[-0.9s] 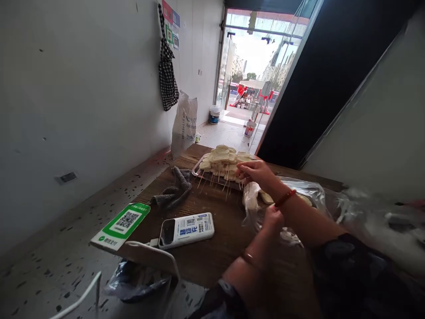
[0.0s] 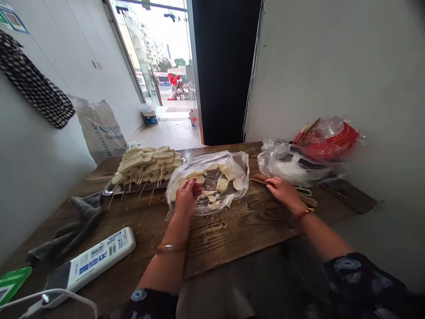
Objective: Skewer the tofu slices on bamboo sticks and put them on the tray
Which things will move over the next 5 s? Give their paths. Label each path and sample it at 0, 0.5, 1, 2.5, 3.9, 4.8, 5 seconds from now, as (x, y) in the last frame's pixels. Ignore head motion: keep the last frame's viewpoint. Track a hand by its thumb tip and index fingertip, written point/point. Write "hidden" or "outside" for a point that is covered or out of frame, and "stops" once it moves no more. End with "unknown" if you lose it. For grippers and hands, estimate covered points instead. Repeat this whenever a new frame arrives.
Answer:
bamboo stick: hidden (259, 184) (255, 193) (216, 219) (241, 177) (231, 177) (220, 189)
half-moon tofu slice: (229, 172) (229, 172) (229, 172) (229, 172) (230, 173) (214, 179) (207, 180)
left hand: (196, 180)/(197, 180) (199, 180)/(200, 181) (234, 188)/(236, 185) (203, 229)/(197, 241) (228, 173)/(227, 170) (212, 178)/(210, 176) (207, 178)/(205, 177)
right hand: (269, 186)/(265, 184) (264, 187)/(262, 188) (267, 193)/(264, 194) (234, 219)/(227, 212) (242, 175)/(236, 172) (237, 179)/(228, 175) (227, 193)/(219, 192)

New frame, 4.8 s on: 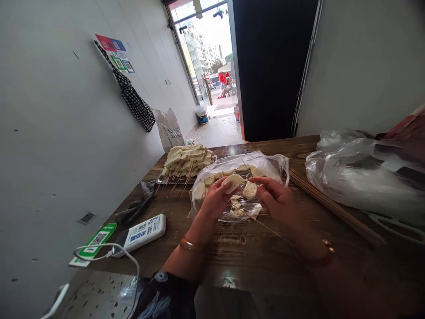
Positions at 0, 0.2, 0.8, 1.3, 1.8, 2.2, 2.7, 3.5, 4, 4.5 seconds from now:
bamboo stick: (252, 185) (240, 196) (236, 197) (236, 196) (237, 197) (238, 195) (237, 195) (245, 199) (239, 197) (267, 172)
half-moon tofu slice: (233, 183) (224, 183) (219, 182) (219, 183) (222, 183) (224, 184) (220, 185) (224, 190) (227, 188) (265, 166)
left hand: (232, 182)/(232, 178) (226, 180)/(226, 178) (222, 179)/(224, 179) (222, 179)/(224, 178) (226, 181)/(227, 176) (229, 184)/(230, 177) (218, 182)/(227, 175) (226, 187)/(237, 184) (229, 185)/(237, 183) (243, 188)/(242, 182)
right hand: (258, 189)/(249, 181) (246, 202)/(238, 199) (244, 208)/(236, 199) (244, 207)/(236, 198) (245, 206)/(238, 198) (245, 204)/(239, 196) (244, 204)/(238, 197) (245, 204)/(244, 204) (241, 200)/(240, 202) (269, 175)/(267, 178)

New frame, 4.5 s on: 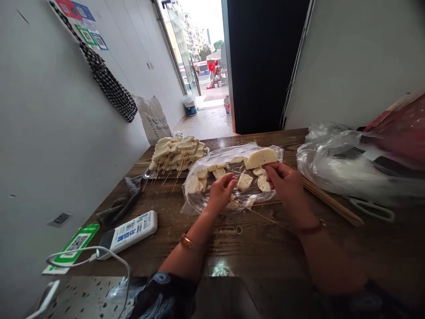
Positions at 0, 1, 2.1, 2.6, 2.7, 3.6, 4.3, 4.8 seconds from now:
bamboo stick: (262, 164) (255, 162) (233, 188) (232, 188) (232, 188) (234, 189) (237, 191) (241, 191)
half-moon tofu slice: (260, 158) (255, 160) (233, 188) (233, 188) (233, 188) (232, 186) (235, 189) (240, 188)
rounded tofu slice: (244, 182) hidden (209, 172) (209, 173) (209, 173) (217, 175) (214, 179) (217, 181)
right hand: (265, 167)/(262, 169) (258, 170)/(254, 175) (239, 196)/(238, 200) (239, 197)/(238, 201) (239, 197)/(238, 201) (237, 194)/(239, 202) (239, 195)/(242, 203) (241, 196)/(247, 203)

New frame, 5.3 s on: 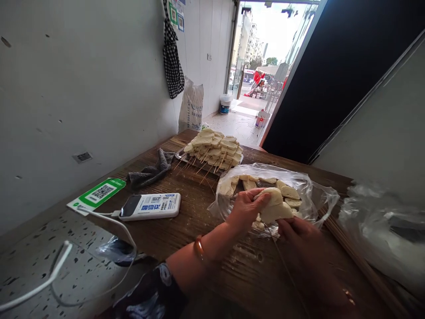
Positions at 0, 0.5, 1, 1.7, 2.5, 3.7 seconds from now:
bamboo stick: (277, 215) (271, 206) (293, 198) (323, 191) (329, 191) (300, 199)
half-moon tofu slice: (277, 212) (269, 201) (295, 199) (324, 193) (330, 194) (301, 201)
rounded tofu slice: (270, 198) (264, 189) (285, 184) (324, 174) (328, 176) (293, 182)
left hand: (272, 194)/(276, 194) (268, 186)/(268, 185) (258, 177)/(255, 175) (279, 205)/(278, 202) (292, 226)/(298, 207) unknown
right hand: (278, 219)/(280, 232) (279, 217)/(271, 214) (300, 211)/(295, 211) (329, 205)/(319, 203) (332, 206)/(321, 205) (308, 213)/(301, 216)

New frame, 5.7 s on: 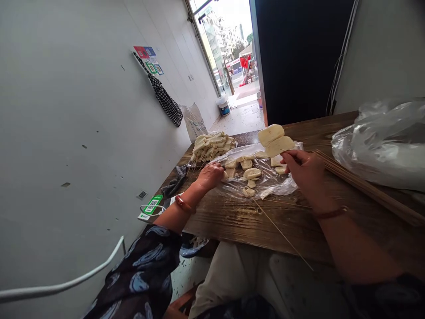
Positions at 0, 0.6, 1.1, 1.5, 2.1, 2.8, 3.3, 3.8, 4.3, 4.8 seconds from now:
bamboo stick: (278, 146) (278, 147) (270, 150) (262, 158) (255, 175) (256, 174) (253, 174) stops
half-moon tofu slice: (280, 146) (279, 147) (271, 150) (263, 159) (256, 176) (258, 174) (254, 175) stops
rounded tofu slice: (271, 135) (270, 135) (261, 140) (251, 149) (245, 170) stops
small tofu slice: (229, 173) (232, 166) (235, 160) (239, 157) (228, 159) (228, 159) (228, 158) (229, 160) (231, 162) (233, 161)
right hand: (283, 154)/(281, 158) (282, 154)/(280, 157) (276, 158)/(274, 161) (268, 163)/(267, 166) (263, 178)/(263, 182) (262, 178)/(264, 181) (260, 178)/(261, 182) (258, 179)/(260, 184) stops

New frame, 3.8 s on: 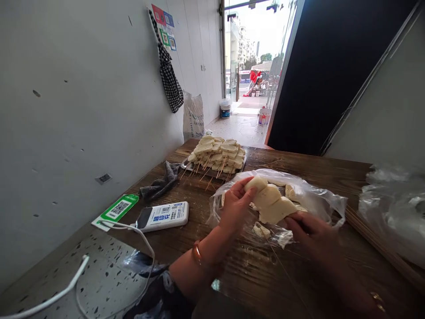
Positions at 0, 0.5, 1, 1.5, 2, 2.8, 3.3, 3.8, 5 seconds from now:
bamboo stick: (276, 209) (275, 210) (277, 207) (267, 208) (268, 210) (288, 196) (215, 143) (214, 146) hidden
half-moon tofu slice: (278, 211) (276, 211) (279, 209) (264, 205) (266, 207) (290, 197) (215, 143) (211, 145) hidden
rounded tofu slice: (267, 197) (269, 198) (269, 196) (254, 193) (256, 197) (275, 182) (210, 138) (208, 142) hidden
small tofu slice: (256, 184) (260, 189) (261, 187) (244, 182) (247, 188) (265, 170) (206, 134) (205, 139) hidden
clear plastic bag of tofu slices: (276, 206) (276, 206) (276, 206) (276, 206) (276, 206) (276, 206) (276, 206) (276, 206) (267, 200)
left hand: (257, 186)/(255, 178) (261, 191)/(260, 183) (249, 182)/(253, 175) (250, 181)/(253, 176) (252, 185)/(258, 182) (239, 184)/(257, 181) unknown
right hand: (286, 218)/(285, 225) (286, 219)/(285, 228) (286, 217)/(285, 228) (280, 220)/(272, 217) (280, 220)/(272, 217) (300, 214)/(301, 214) (212, 146)/(221, 152) (219, 150)/(223, 153) (288, 221)/(283, 216)

